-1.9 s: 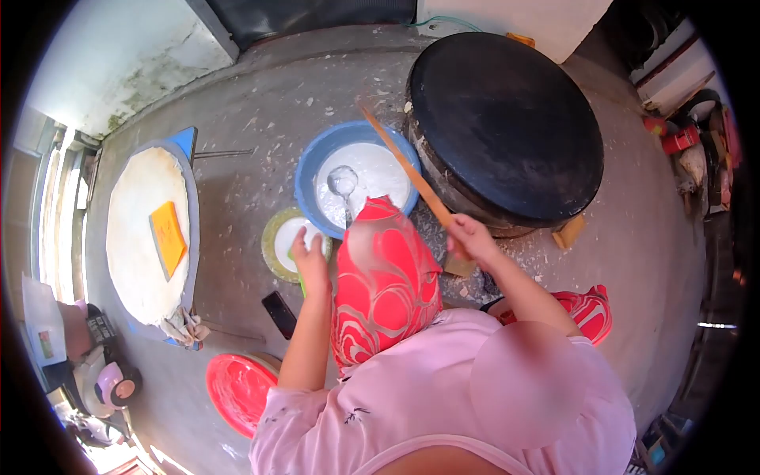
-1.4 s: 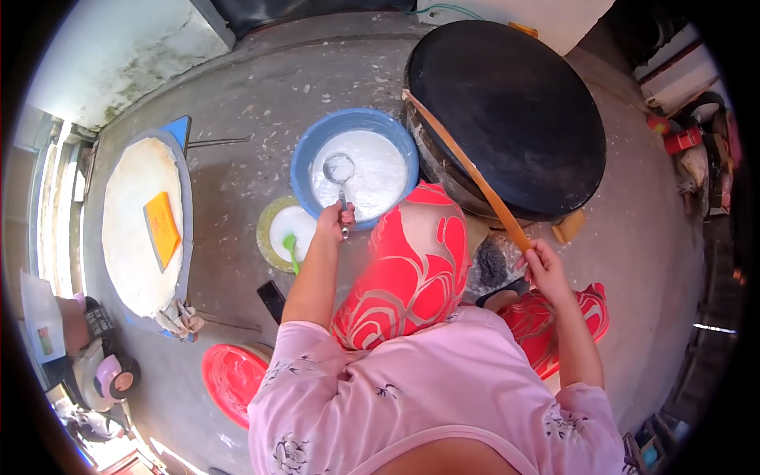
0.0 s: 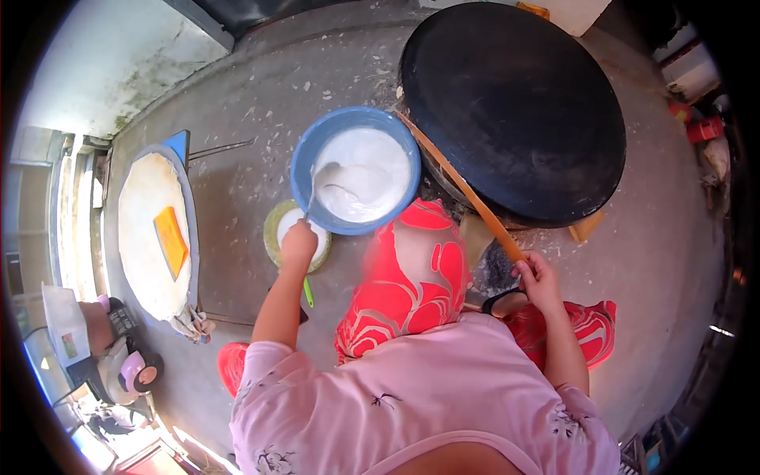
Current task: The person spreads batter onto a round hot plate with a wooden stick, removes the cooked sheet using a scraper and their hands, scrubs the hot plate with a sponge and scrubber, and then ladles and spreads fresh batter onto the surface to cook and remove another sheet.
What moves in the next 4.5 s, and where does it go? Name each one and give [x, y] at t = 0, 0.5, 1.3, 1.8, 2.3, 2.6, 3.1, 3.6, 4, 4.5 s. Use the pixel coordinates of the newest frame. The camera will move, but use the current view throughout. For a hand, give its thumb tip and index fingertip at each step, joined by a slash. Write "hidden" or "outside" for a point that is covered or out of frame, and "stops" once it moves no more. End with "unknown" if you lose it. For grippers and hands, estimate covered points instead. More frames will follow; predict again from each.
long wooden spreading stick: [465, 190] [471, 177] [490, 186] [486, 188] [506, 148] [526, 125] [494, 103] [510, 99] [491, 98] [489, 72]
metal ladle: [311, 202] [359, 214] [291, 185] [328, 216] [336, 75] [422, 56] [431, 81] [436, 61] outside [386, 53]
left hand: [316, 229]/[315, 231] [348, 225]/[361, 230] [283, 232]/[305, 225] [319, 240]/[335, 239] [311, 127]/[345, 120] [407, 92]/[419, 89] [423, 119]/[428, 113] [425, 82]/[431, 81] [419, 0]/outside [351, 108]/[378, 90]
right hand: [519, 263]/[516, 258] [523, 257]/[518, 254] [529, 270]/[530, 263] [525, 265]/[525, 251] [543, 229]/[546, 205] [559, 206]/[563, 175] [533, 165]/[528, 136] [551, 174]/[547, 146] [529, 149]/[519, 121] [516, 124]/[509, 101]

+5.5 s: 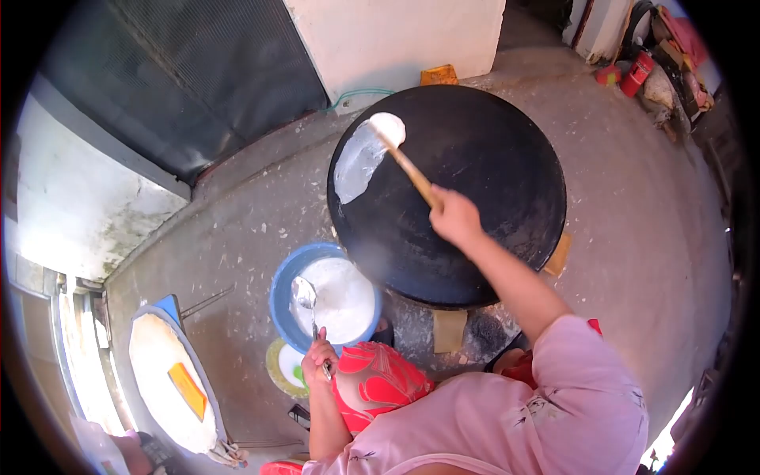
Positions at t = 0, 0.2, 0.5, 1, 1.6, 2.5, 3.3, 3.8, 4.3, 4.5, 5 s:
long wooden spreading stick: [412, 172] [422, 169] [424, 152] [443, 163] [481, 154] [471, 147] [528, 153] [492, 164] [494, 171] [465, 186] [469, 187]
metal ladle: [313, 325] [314, 323] [315, 324] [314, 321] [315, 319] [311, 322] [281, 313] [304, 312] [300, 319] [297, 319] [295, 321]
left hand: [314, 340]/[321, 328] [315, 340]/[322, 328] [316, 340]/[324, 329] [315, 338]/[322, 327] [315, 338]/[323, 328] [310, 337]/[319, 328] [283, 342]/[293, 325] [305, 338]/[316, 322] [299, 340]/[312, 327] [298, 340]/[311, 327] [293, 341]/[307, 327]
right hand: [440, 210]/[432, 186] [456, 204]/[446, 183] [444, 191]/[438, 169] [459, 194]/[456, 166] [491, 193]/[490, 166] [484, 184]/[490, 163] [544, 174]/[535, 163] [511, 182]/[505, 175] [502, 195]/[497, 186] [491, 207]/[485, 197] [483, 215]/[477, 205]

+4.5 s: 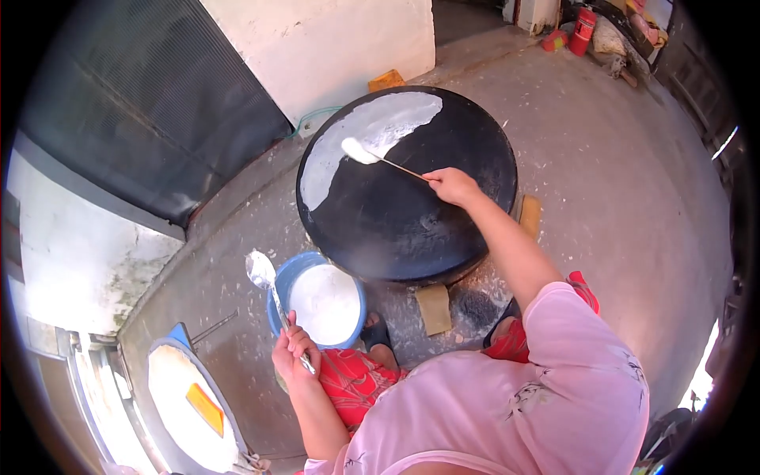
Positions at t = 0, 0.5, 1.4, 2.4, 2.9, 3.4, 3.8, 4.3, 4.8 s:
long wooden spreading stick: [407, 171] [411, 170] [395, 222] [324, 248] [360, 266] [354, 277] [368, 279] [436, 259] [472, 246]
metal ladle: [279, 309] [278, 311] [272, 317] [267, 324] [265, 328] [266, 328] [268, 326] [276, 321] [285, 316]
left hand: [283, 328]/[291, 313] [279, 330]/[288, 315] [276, 333]/[285, 319] [269, 338]/[278, 326] [266, 341]/[275, 330] [268, 341]/[276, 329] [270, 339]/[280, 328] [276, 334]/[288, 324] [286, 328]/[297, 318]
right hand: [435, 183]/[429, 177] [428, 192]/[423, 185] [435, 232]/[428, 222] [341, 285]/[336, 256] [364, 307]/[366, 273] [377, 321]/[374, 287] [396, 323]/[392, 291] [450, 302]/[445, 273] [483, 286]/[478, 266]

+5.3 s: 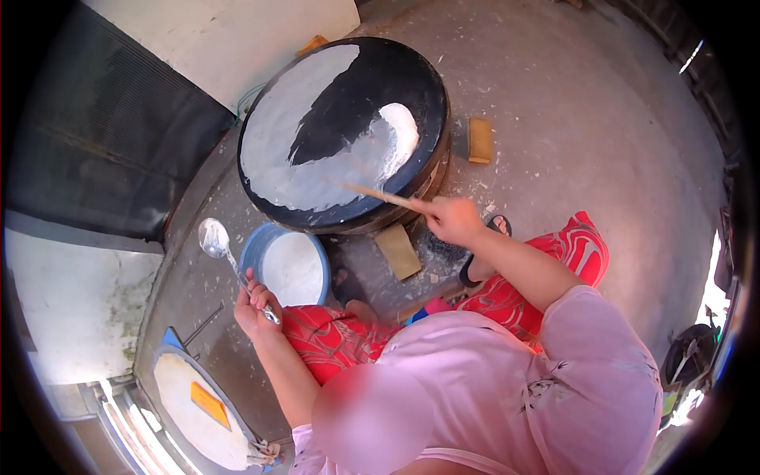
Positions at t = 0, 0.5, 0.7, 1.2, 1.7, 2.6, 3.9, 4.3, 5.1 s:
long wooden spreading stick: [398, 201] [434, 148] [427, 83] [407, 73] [410, 65] [393, 61] [339, 131] [355, 136] [353, 138]
metal ladle: [239, 272] [244, 258] [246, 252] [250, 244] [249, 238] [250, 243] [241, 266] stops
left hand: [240, 285]/[248, 271] [245, 274]/[254, 258] [247, 269]/[255, 252] [247, 260]/[256, 243] [251, 256]/[259, 238] [251, 261]/[260, 244] [243, 282]/[251, 266] stops
right hand: [436, 209]/[421, 189] [473, 162]/[454, 147] [464, 110]/[449, 96] [442, 78]/[425, 70] [444, 67]/[421, 58] [415, 76]/[406, 75] [373, 131]/[369, 129] [382, 133]/[373, 130] [396, 170]/[378, 155]

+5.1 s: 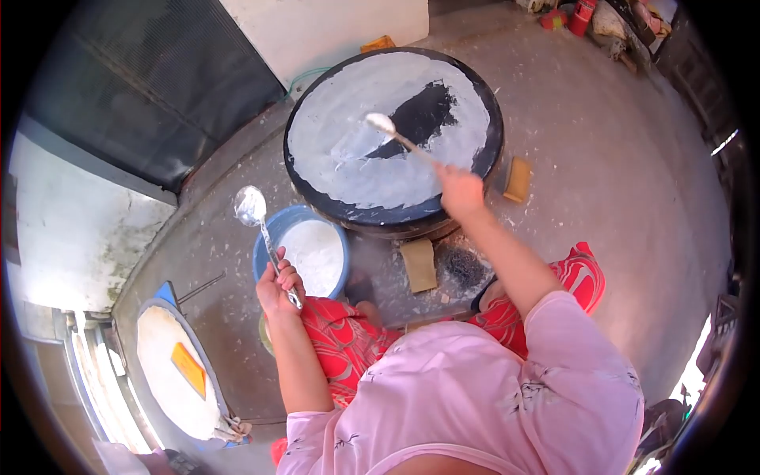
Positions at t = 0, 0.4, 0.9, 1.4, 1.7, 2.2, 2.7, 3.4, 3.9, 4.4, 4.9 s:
long wooden spreading stick: [414, 148] [443, 129] [458, 131] [479, 126] [488, 126] [496, 142] [481, 165] [453, 190] [418, 196] [437, 180] [396, 246]
metal ladle: [270, 246] [268, 245] [267, 246] [265, 245] [265, 245] [268, 242] [272, 238] [310, 245] [350, 201] [309, 193] [264, 274]
left hand: [268, 262]/[280, 249] [270, 260]/[282, 247] [271, 258]/[284, 245] [271, 257]/[284, 243] [271, 255]/[285, 242] [274, 255]/[288, 243] [275, 259]/[292, 249] [308, 282]/[326, 274] [356, 233]/[365, 235] [297, 247]/[316, 227] [256, 292]/[269, 287]
right hand: [447, 189]/[434, 171] [464, 168]/[457, 152] [475, 164]/[471, 151] [490, 150]/[488, 139] [508, 137]/[501, 133] [510, 160]/[503, 155] [493, 183]/[487, 175] [458, 204]/[454, 197] [430, 221]/[426, 212] [437, 204]/[435, 197] [428, 263]/[422, 243]

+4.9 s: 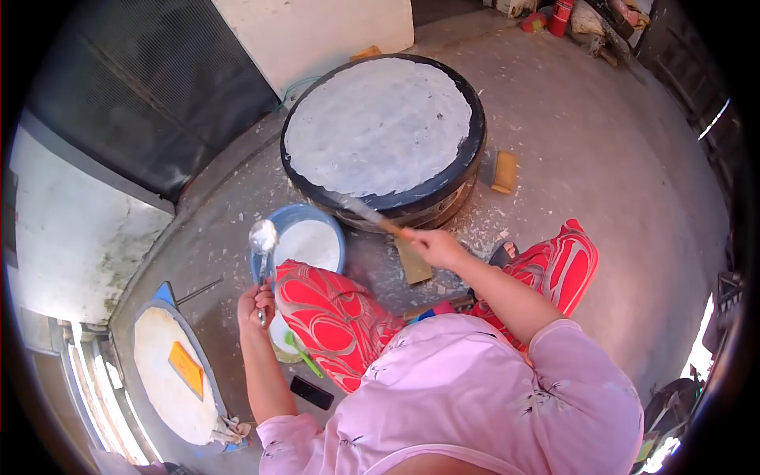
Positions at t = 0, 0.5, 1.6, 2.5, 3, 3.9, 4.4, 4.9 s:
long wooden spreading stick: [389, 227] [471, 178] [438, 186] [410, 163] [354, 209] [355, 220] [386, 179] [413, 166]
metal ladle: [262, 271] [300, 256] stops
left hand: [255, 282]/[268, 276] [289, 284]/[296, 274] [282, 317]/[291, 309] [278, 312]/[260, 300] [296, 306]/[260, 300] [295, 306]/[259, 300] [299, 305]/[266, 295] [294, 304]/[266, 293]
right hand: [421, 241]/[414, 224] [475, 201]/[477, 175] [461, 215]/[455, 199] [443, 220]/[439, 192] [398, 246]/[393, 226] [390, 249]/[384, 231] [415, 220]/[410, 198] [432, 197]/[431, 183]

